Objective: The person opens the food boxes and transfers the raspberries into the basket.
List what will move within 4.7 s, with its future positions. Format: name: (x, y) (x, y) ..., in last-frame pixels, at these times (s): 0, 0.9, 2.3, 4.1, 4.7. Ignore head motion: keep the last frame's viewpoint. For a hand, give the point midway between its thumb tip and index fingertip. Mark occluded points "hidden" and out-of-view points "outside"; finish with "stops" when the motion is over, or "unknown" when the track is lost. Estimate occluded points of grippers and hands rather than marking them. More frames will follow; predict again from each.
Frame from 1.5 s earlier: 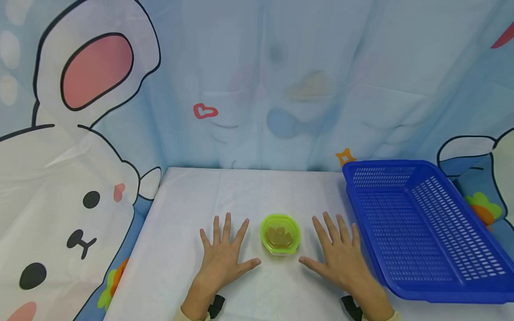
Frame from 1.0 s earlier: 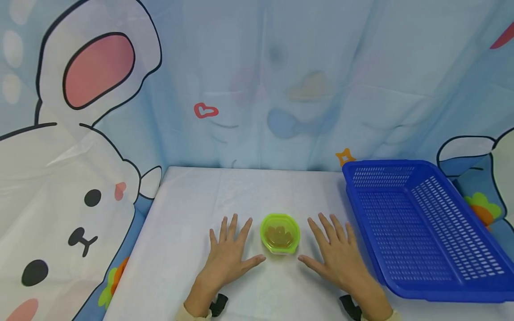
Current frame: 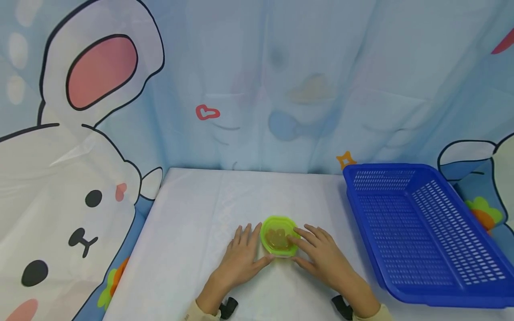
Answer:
green plastic lid: (279, 235) (281, 231) (281, 201) (281, 206) (281, 206)
right hand: (304, 246) (306, 242) (307, 189) (309, 205) (299, 223)

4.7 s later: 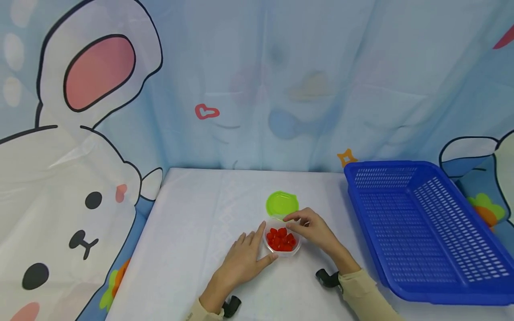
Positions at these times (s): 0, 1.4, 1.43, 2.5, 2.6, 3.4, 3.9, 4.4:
red raspberry: (283, 232) (283, 231) (283, 231) (313, 187) (321, 181) (366, 168) (364, 187) (362, 192)
right hand: (300, 222) (295, 232) (295, 232) (326, 191) (333, 185) (377, 170) (374, 187) (374, 188)

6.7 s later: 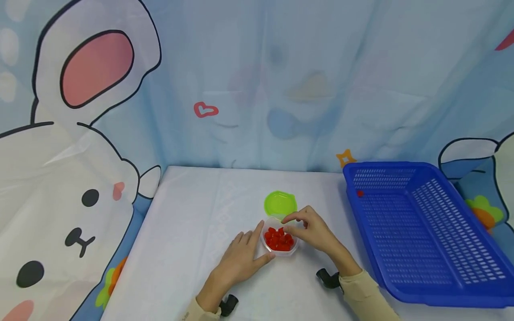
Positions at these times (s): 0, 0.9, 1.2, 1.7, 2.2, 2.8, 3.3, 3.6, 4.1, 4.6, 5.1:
red raspberry: (272, 231) (272, 232) (272, 232) (272, 231) (277, 224) (285, 216) (309, 205) (339, 185) (366, 174) (368, 182) (366, 189)
right hand: (297, 224) (283, 232) (283, 232) (284, 230) (291, 223) (301, 215) (324, 204) (354, 186) (377, 173) (382, 181) (380, 188)

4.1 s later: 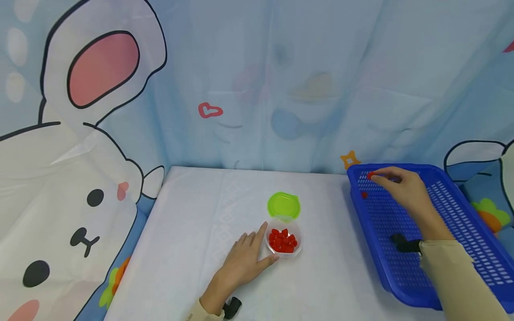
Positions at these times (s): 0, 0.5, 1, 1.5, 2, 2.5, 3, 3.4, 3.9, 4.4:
red raspberry: (371, 176) (373, 184) (370, 191) stops
right hand: (382, 175) (386, 183) (384, 190) (386, 189) (379, 175) (330, 204) (307, 224) (301, 230) (299, 235) (300, 238)

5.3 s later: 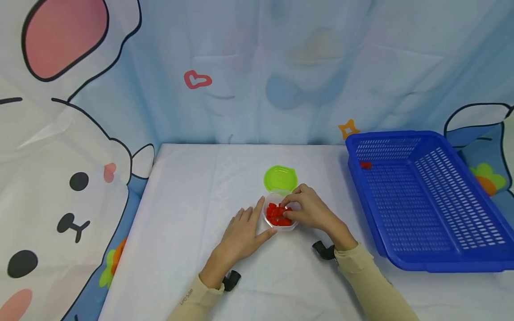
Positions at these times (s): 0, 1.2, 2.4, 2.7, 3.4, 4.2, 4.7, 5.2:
red raspberry: (282, 210) (308, 194) (380, 158) (379, 165) stops
right hand: (297, 210) (324, 194) (394, 156) (394, 163) (382, 151) (331, 180) (302, 195) (295, 205)

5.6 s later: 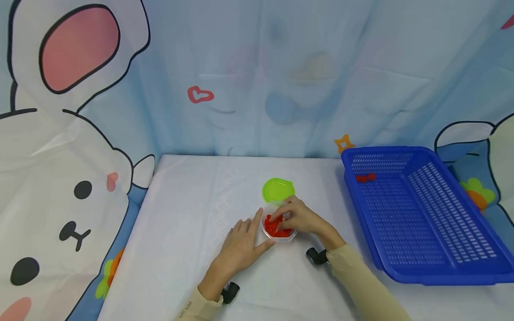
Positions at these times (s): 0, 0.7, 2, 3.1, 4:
red raspberry: (273, 224) (275, 224) (286, 207) (377, 168) (377, 184)
right hand: (289, 223) (290, 223) (300, 205) (388, 166) (397, 177)

